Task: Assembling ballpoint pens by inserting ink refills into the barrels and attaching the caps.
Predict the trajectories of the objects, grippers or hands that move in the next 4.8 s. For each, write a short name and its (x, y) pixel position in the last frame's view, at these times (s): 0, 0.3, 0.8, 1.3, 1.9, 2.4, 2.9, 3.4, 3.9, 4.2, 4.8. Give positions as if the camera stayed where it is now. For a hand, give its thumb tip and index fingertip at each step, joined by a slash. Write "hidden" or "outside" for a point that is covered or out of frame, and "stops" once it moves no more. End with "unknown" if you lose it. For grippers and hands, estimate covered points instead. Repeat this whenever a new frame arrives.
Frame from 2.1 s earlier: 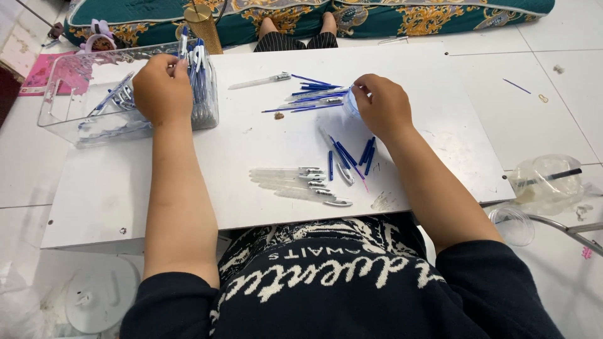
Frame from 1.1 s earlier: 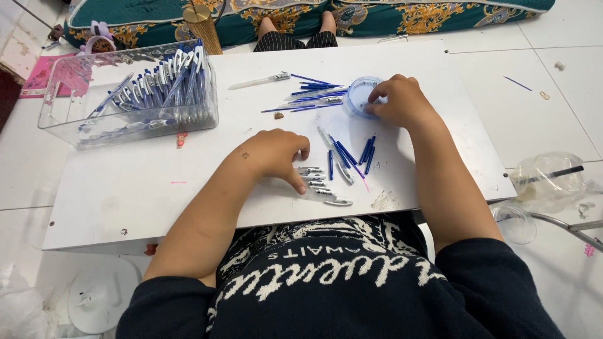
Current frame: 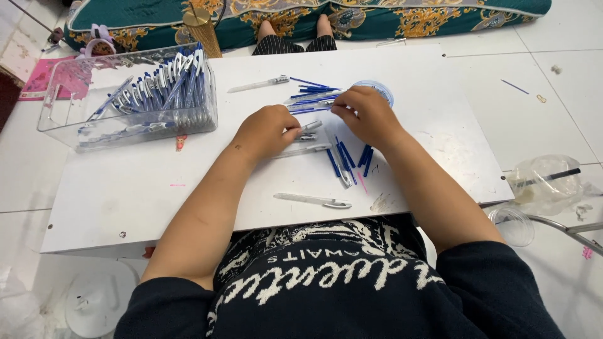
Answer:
clear pen barrel with white clip: (307, 127) (311, 118) (312, 115) (312, 114) (298, 95) (305, 101) (309, 106) (308, 106) (309, 104) (309, 106) (315, 116)
bunch of blue plastic tubes: (365, 158) (365, 158) (365, 158) (365, 158) (365, 158) (365, 158) (363, 159) (364, 158) (372, 155) (378, 152) (383, 151)
thin blue ink refill: hidden hidden hidden hidden hidden hidden hidden (338, 120) (332, 98) (330, 96) (321, 111)
left hand: (297, 129)/(300, 125) (301, 122)/(304, 118) (299, 120)/(302, 117) (300, 119)/(301, 115) (288, 101)/(289, 101) (295, 105)/(295, 105) (297, 111)/(297, 111) (296, 112)/(298, 111) (296, 110)/(300, 108) (296, 110)/(299, 108) (301, 119)/(305, 113)
right hand: (338, 107)/(333, 104) (335, 109)/(328, 105) (333, 110)/(327, 105) (335, 110)/(327, 106) (343, 135)/(341, 129) (338, 132)/(340, 125) (340, 126)/(342, 121) (343, 124)/(343, 121) (344, 103)/(341, 99) (346, 95)/(341, 97) (334, 117)/(329, 106)

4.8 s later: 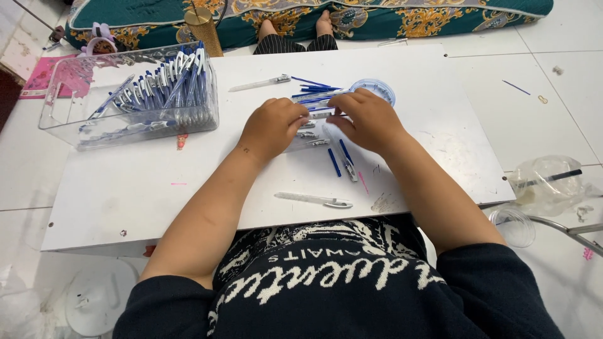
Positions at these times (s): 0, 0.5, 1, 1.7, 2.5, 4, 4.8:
clear pen barrel with white clip: (316, 116) (294, 85) (306, 98) (304, 95) (311, 101) (182, 67) hidden
bunch of blue plastic tubes: (384, 150) (388, 149) (374, 150) (350, 153) stops
blue plastic tube: hidden hidden hidden (341, 69) (336, 86) hidden hidden
thin blue ink refill: (322, 110) (310, 58) hidden hidden hidden hidden hidden
left hand: (302, 118)/(306, 112) (285, 94)/(286, 91) (296, 104)/(296, 102) (293, 103)/(296, 100) (299, 108)/(303, 105) (190, 76)/(171, 70) (285, 116)/(285, 100)
right hand: (335, 117)/(330, 105) (372, 87)/(378, 72) (393, 162)/(390, 149) (344, 84)/(339, 61) (329, 94)/(329, 88) (348, 91)/(344, 89) (370, 98)/(370, 92)

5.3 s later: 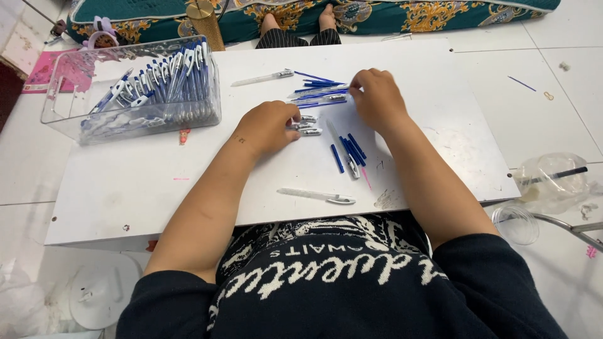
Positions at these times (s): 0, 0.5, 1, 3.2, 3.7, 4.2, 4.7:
clear pen barrel with white clip: hidden hidden (305, 110) (288, 98) (290, 98) (293, 94) (298, 99)
left hand: (295, 134)/(298, 119) (292, 135)/(296, 122) (299, 110)/(305, 105) (280, 96)/(284, 95) (284, 97)/(288, 95) (285, 94)/(288, 92) (293, 99)/(293, 99)
right hand: (355, 91)/(355, 88) (332, 104)/(327, 101) (323, 107)/(316, 103) (342, 94)/(341, 89) (333, 95)/(335, 76) (331, 102)/(336, 74) (349, 134)/(348, 130)

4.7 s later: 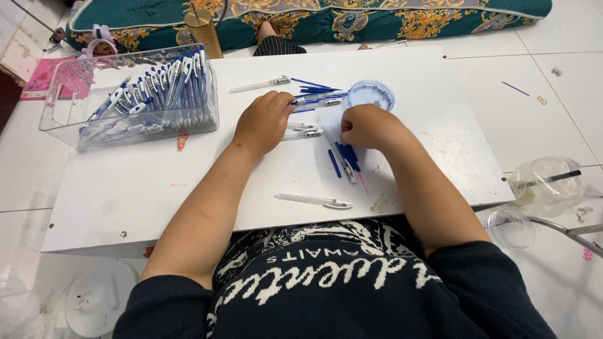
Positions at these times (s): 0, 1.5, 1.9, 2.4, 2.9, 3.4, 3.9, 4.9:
clear pen barrel with white clip: (295, 102) (303, 105) (306, 107) (309, 115) (196, 48) (178, 67) hidden hidden
left hand: (290, 101)/(291, 102) (298, 105)/(303, 102) (299, 109)/(304, 105) (307, 117)/(310, 113) (201, 53)/(201, 37) (178, 68)/(170, 58) (288, 129)/(286, 115) (288, 115)/(288, 114)
right hand: (346, 136)/(345, 132) (334, 86)/(334, 90) (325, 96)/(328, 98) (317, 107)/(320, 114) (374, 60)/(375, 52) (367, 78)/(368, 71) (375, 99)/(382, 91) (371, 102)/(366, 96)

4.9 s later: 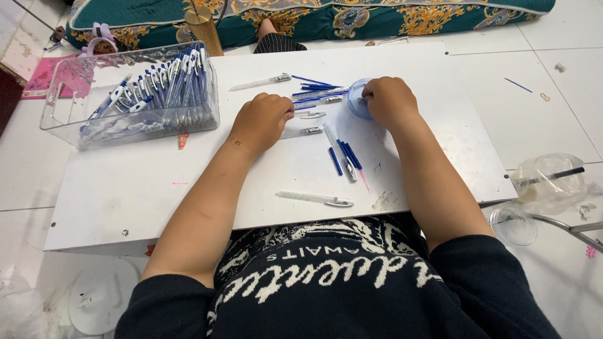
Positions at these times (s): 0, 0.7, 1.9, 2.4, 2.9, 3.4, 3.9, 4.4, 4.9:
clear pen barrel with white clip: (303, 114) (307, 111) (309, 111) (309, 106) (311, 106) (308, 103) (311, 104) (292, 104) (286, 101)
left hand: (290, 111)/(290, 111) (290, 109)/(290, 107) (292, 110)/(291, 108) (291, 106)/(292, 106) (292, 107)/(293, 107) (290, 103)/(295, 99) (292, 105)/(299, 102) (279, 116)/(279, 107) (270, 111)/(274, 105)
right hand: (373, 98)/(368, 92) (378, 90)/(375, 86) (373, 99)/(373, 95) (353, 92)/(350, 88) (346, 109)/(342, 103) (341, 92)/(332, 89) (333, 100)/(322, 88) (340, 97)/(338, 89) (347, 95)/(339, 91)

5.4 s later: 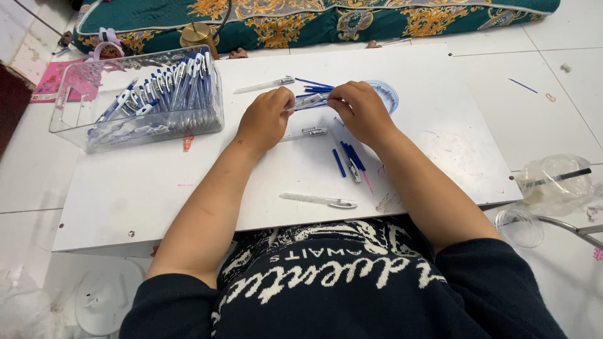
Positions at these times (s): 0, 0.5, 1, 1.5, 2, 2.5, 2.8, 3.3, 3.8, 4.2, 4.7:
clear pen barrel with white clip: (303, 102) (291, 88) (296, 101) (302, 102) (308, 100) (309, 100) (309, 100) (312, 103) (308, 96) stops
blue plastic tube: hidden hidden hidden hidden hidden (350, 91) (337, 94) (332, 96) (335, 88) stops
thin blue ink refill: (316, 104) (337, 71) (326, 92) (329, 92) hidden hidden hidden hidden hidden hidden hidden
left hand: (285, 106)/(291, 106) (282, 99)/(283, 96) (289, 107)/(293, 97) (293, 106)/(296, 104) (299, 108)/(298, 103) (298, 102)/(302, 96) (297, 103)/(301, 97) (301, 108)/(305, 98) (297, 102)/(299, 92) stops
right hand: (334, 100)/(328, 95) (371, 65)/(368, 66) (348, 81)/(347, 81) (360, 145)/(361, 140) (360, 142)/(352, 138) (350, 95)/(344, 89) (341, 95)/(337, 90) (336, 100)/(330, 88) (350, 80)/(348, 80) (347, 78)/(348, 92) (351, 74)/(348, 92)

